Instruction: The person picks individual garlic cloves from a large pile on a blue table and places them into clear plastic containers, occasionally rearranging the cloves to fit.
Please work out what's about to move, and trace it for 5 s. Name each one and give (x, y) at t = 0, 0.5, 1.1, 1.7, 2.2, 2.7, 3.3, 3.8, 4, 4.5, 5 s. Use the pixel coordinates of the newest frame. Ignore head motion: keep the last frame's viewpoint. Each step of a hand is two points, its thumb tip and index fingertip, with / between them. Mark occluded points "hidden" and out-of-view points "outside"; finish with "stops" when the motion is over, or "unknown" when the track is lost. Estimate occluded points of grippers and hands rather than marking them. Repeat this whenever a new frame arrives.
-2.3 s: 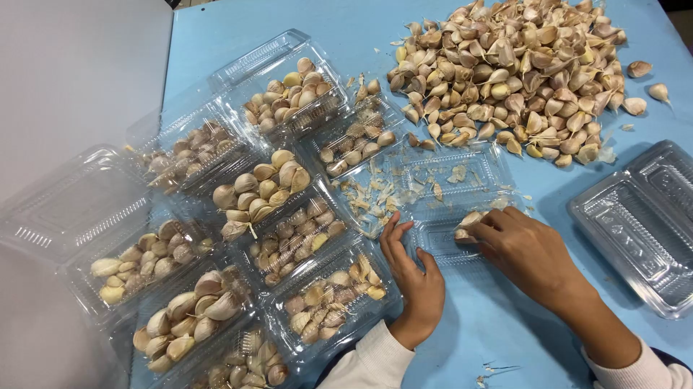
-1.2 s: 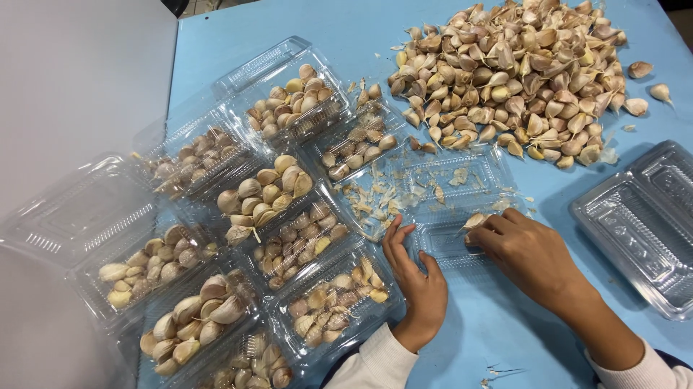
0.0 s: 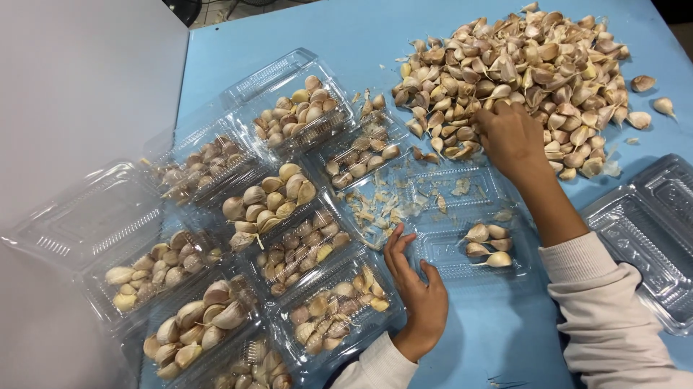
cream garlic clove: hidden (466, 211) (473, 252) (472, 250) (475, 262) stops
beige garlic clove: hidden hidden hidden hidden hidden hidden (484, 130) (460, 227) (457, 235) stops
right hand: (482, 130)/(481, 121) (467, 221)/(462, 208) (475, 267)/(477, 262) (472, 269)/(469, 259) (483, 142)/(482, 138) (457, 111)/(480, 127) (477, 133)/(485, 122) (463, 229)/(451, 224) (460, 237)/(453, 235) (480, 239)/(464, 233) (475, 172)/(469, 167)

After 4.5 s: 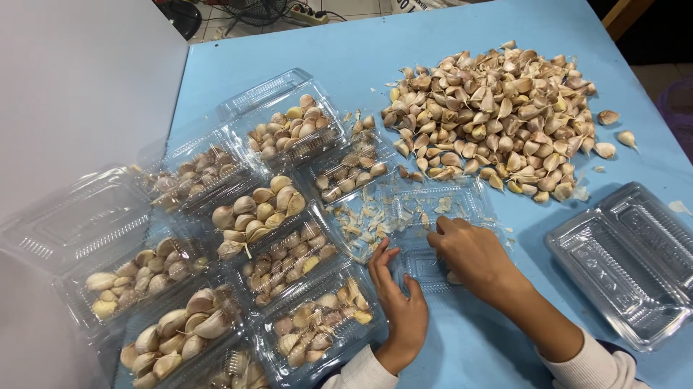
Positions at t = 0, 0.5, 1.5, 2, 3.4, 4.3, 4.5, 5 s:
plump tan garlic clove: hidden hidden (435, 250) (434, 260) stops
small pale garlic clove: hidden hidden hidden hidden hidden (470, 158) (462, 174) (439, 271)
left hand: (404, 280)/(398, 253) (403, 282)/(399, 252) (402, 281)/(399, 253) (405, 281)/(402, 252) (421, 283)/(419, 272) stops
right hand: (460, 254)/(445, 248) (455, 190)/(450, 185) (438, 259)/(433, 248) (440, 262)/(440, 262) (485, 177)/(474, 164) (476, 161)/(484, 151) (459, 180)/(460, 170) (436, 281)/(436, 276)

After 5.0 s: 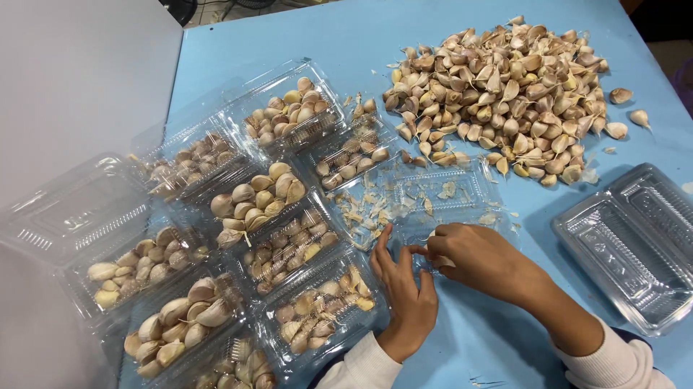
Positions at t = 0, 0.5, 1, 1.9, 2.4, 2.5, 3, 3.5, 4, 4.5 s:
yellowish garlic clove: hidden hidden hidden hidden hidden hidden hidden (434, 132) (434, 178) (439, 260)
left hand: (419, 274)/(424, 256) (416, 276)/(420, 254) (423, 273)/(421, 262) (424, 273)/(429, 263) (422, 274)/(429, 268) (421, 273)/(429, 267) (421, 272)/(428, 264) (423, 269)/(431, 269) (422, 273)/(423, 268) (422, 274)/(429, 270)
right hand: (437, 267)/(436, 262) (437, 262)/(411, 256) (417, 255)/(436, 258) (435, 256)/(444, 262) (451, 175)/(443, 176) (456, 154)/(446, 148) (441, 140)/(435, 129) (426, 142)/(428, 128) (431, 190)/(431, 175) (447, 268)/(441, 263)

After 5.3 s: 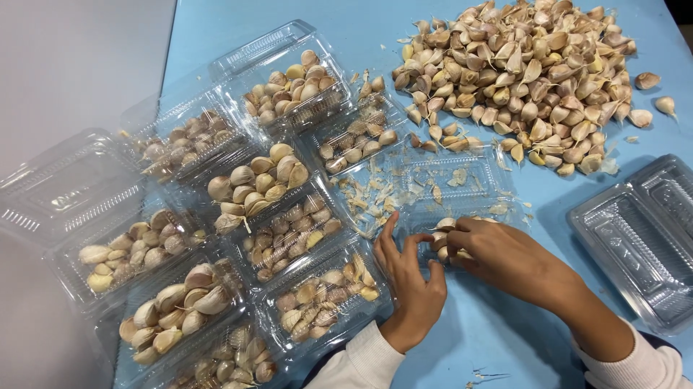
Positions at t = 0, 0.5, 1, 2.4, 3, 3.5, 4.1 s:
small beige garlic clove: hidden hidden hidden (449, 129) (460, 129) (426, 221) hidden
right hand: (460, 260)/(452, 260) (467, 256)/(463, 260) (466, 257)/(472, 264) (443, 133)/(446, 126) (460, 131)/(461, 125) (427, 229)/(429, 224) (440, 229)/(426, 222)

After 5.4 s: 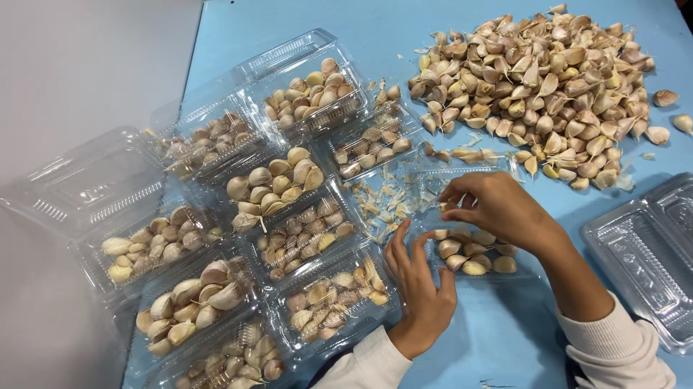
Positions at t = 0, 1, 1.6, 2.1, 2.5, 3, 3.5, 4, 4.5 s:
slender garlic clove: (447, 205) hidden (432, 244) stops
small brown garlic clove: hidden hidden hidden (442, 154) (439, 151) (437, 148) (468, 154) (497, 247) (493, 251)
left hand: (441, 271)/(435, 236) (441, 274)/(413, 231) (441, 271)/(433, 246) (442, 271)/(434, 234) (441, 269)/(434, 254) (443, 268)/(436, 245) (441, 268)/(435, 261) stops
right hand: (443, 221)/(444, 204) (449, 241)/(433, 237) (448, 193)/(441, 193) (442, 151)/(448, 152) (438, 150)/(442, 150) (443, 150)/(440, 147) (472, 171)/(472, 162) (518, 253)/(508, 253) (505, 248)/(503, 251)

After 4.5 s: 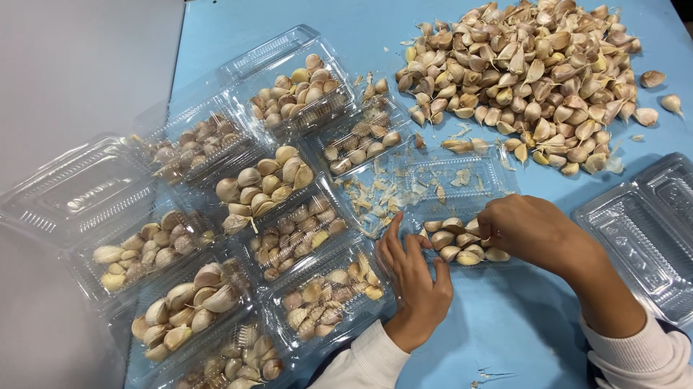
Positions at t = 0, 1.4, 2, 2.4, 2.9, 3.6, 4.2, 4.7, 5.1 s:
thin brownish garlic clove: (419, 142) (418, 141) (444, 138) (430, 227) (425, 233) stops
left hand: (436, 263)/(428, 253) (435, 265)/(423, 252) (434, 263)/(421, 240) (433, 264)/(426, 253) (434, 267)/(427, 258) (439, 269)/(430, 254) (438, 268)/(429, 251) (432, 268)/(415, 236) (423, 274)/(409, 235)
right hand: (498, 238)/(495, 241) (416, 145)/(417, 143) (442, 144)/(438, 137) (431, 233)/(430, 225) (433, 236)/(434, 231) (439, 238)/(430, 233) (449, 200)/(444, 196) (413, 116)/(426, 110) (411, 120)/(420, 113)

